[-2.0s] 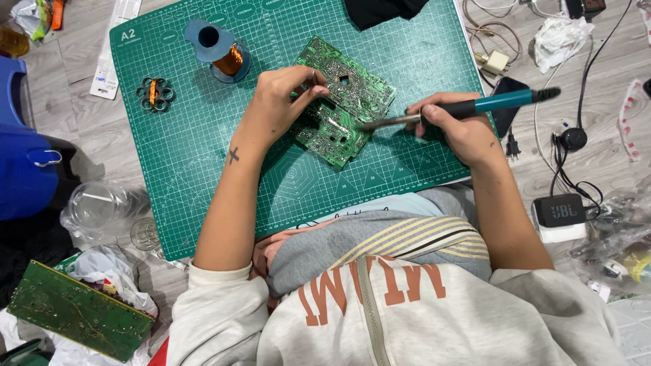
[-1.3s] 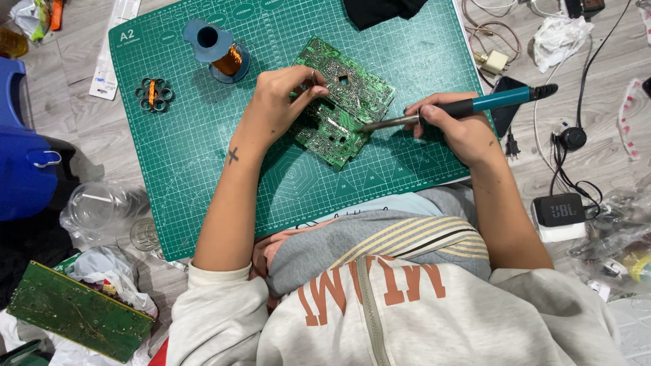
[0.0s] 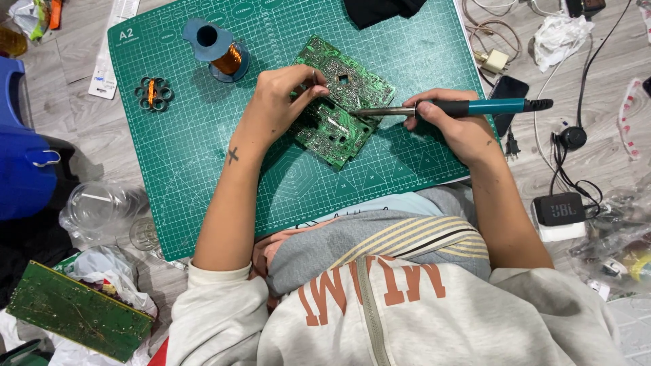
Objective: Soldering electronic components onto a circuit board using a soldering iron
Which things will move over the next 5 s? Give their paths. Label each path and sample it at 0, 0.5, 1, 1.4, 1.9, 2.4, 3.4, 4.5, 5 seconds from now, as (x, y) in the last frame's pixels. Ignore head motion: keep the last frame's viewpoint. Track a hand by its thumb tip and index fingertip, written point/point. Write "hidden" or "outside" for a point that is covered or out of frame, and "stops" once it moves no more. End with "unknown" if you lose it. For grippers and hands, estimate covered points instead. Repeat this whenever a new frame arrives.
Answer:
teal and black soldering iron: (454, 108) (451, 108) (448, 111) (444, 112) (443, 111) (439, 112) (435, 118) (467, 113) (468, 113)
left hand: (326, 90)/(324, 84) (326, 90)/(324, 84) (327, 91)/(323, 85) (326, 91)/(323, 86) (327, 92)/(323, 86) (328, 91)/(323, 86) (324, 88)/(322, 86) (330, 103)/(323, 98) (332, 103)/(325, 99)
right hand: (420, 108)/(407, 105) (418, 109)/(405, 104) (415, 112)/(401, 106) (413, 114)/(398, 106) (411, 112)/(398, 105) (409, 113)/(396, 103) (400, 116)/(387, 109) (430, 109)/(419, 110) (433, 108)/(421, 110)

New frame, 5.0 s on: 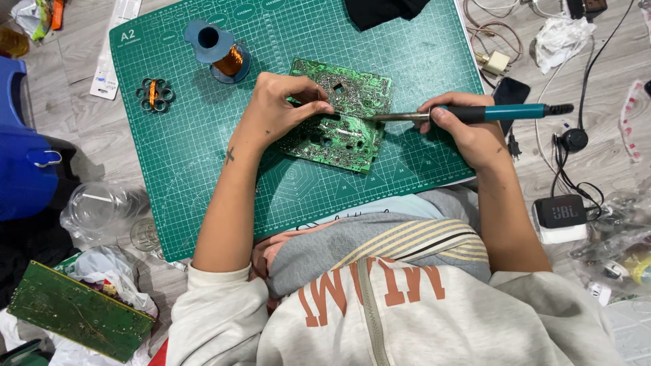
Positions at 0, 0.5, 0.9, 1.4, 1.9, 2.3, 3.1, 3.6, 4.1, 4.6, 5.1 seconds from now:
teal and black soldering iron: (468, 114) (468, 113) (469, 115) (477, 114) (483, 115) (485, 117) (477, 122) (474, 122) (472, 125) (476, 128) (481, 125)
right hand: (433, 109)/(420, 111) (433, 109)/(422, 110) (433, 113)/(423, 115) (441, 112)/(428, 114) (444, 111)/(432, 112) (445, 113)/(434, 115) (436, 119)/(426, 115) (430, 122)/(427, 114) (426, 125)/(422, 120) (429, 123)/(422, 119) (431, 121)/(424, 119)

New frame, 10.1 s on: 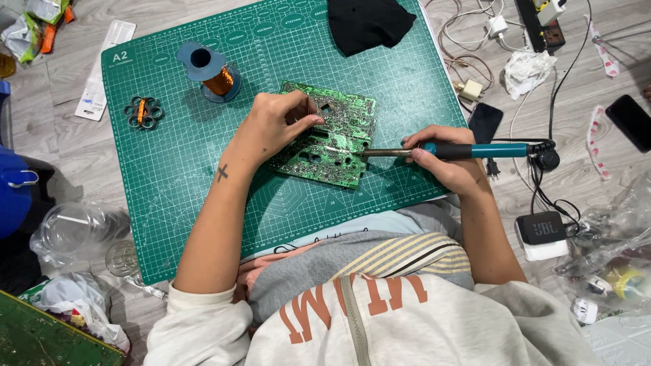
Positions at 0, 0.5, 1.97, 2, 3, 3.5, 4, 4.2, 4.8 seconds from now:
teal and black soldering iron: (453, 150) (452, 147) (392, 125) stops
green circuit board with cutouts: (321, 135) (321, 135) (305, 125) (304, 124) (303, 124) stops
left hand: (317, 118)/(312, 113) (316, 119)/(312, 114) (286, 95)/(287, 87) (286, 96)/(287, 89) (288, 96)/(290, 92) (292, 95)/(292, 95) (291, 94)/(293, 93) (290, 96)/(292, 95) (292, 101)/(293, 100)
right hand: (413, 150)/(408, 147) (412, 143)/(408, 141) (479, 158)/(479, 133) (475, 161)/(475, 135) (478, 160)/(489, 138) (464, 131)/(497, 113) (462, 135)/(498, 114) (459, 131)/(499, 111) (390, 140)/(397, 104)

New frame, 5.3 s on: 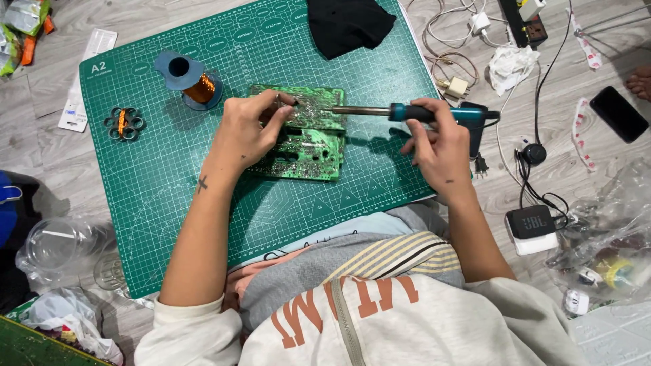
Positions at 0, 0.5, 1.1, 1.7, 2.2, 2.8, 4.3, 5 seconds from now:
teal and black soldering iron: (415, 113) (448, 115) (451, 135) (432, 155) (429, 153) (430, 155) (422, 156) (421, 154)
green circuit board with cutouts: (295, 132) (309, 139) (310, 139) (315, 135) stops
thin metal tweezers: (282, 107) (284, 112) (284, 121) (295, 118) (295, 118) (287, 119) (293, 120) (293, 123)
left hand: (287, 108)/(290, 106) (294, 117)/(292, 115) (279, 108)/(273, 108) (366, 266)/(374, 249) (304, 260)/(318, 260) (286, 112)/(283, 80) (296, 120)/(299, 109) (289, 118)/(293, 109)
right hand: (412, 119)/(411, 102) (451, 114)/(475, 113) (427, 130)/(444, 127) (391, 169)/(396, 147) (397, 159)/(398, 147) (393, 151)/(390, 147) (389, 156)/(382, 148) (386, 155)/(380, 145)

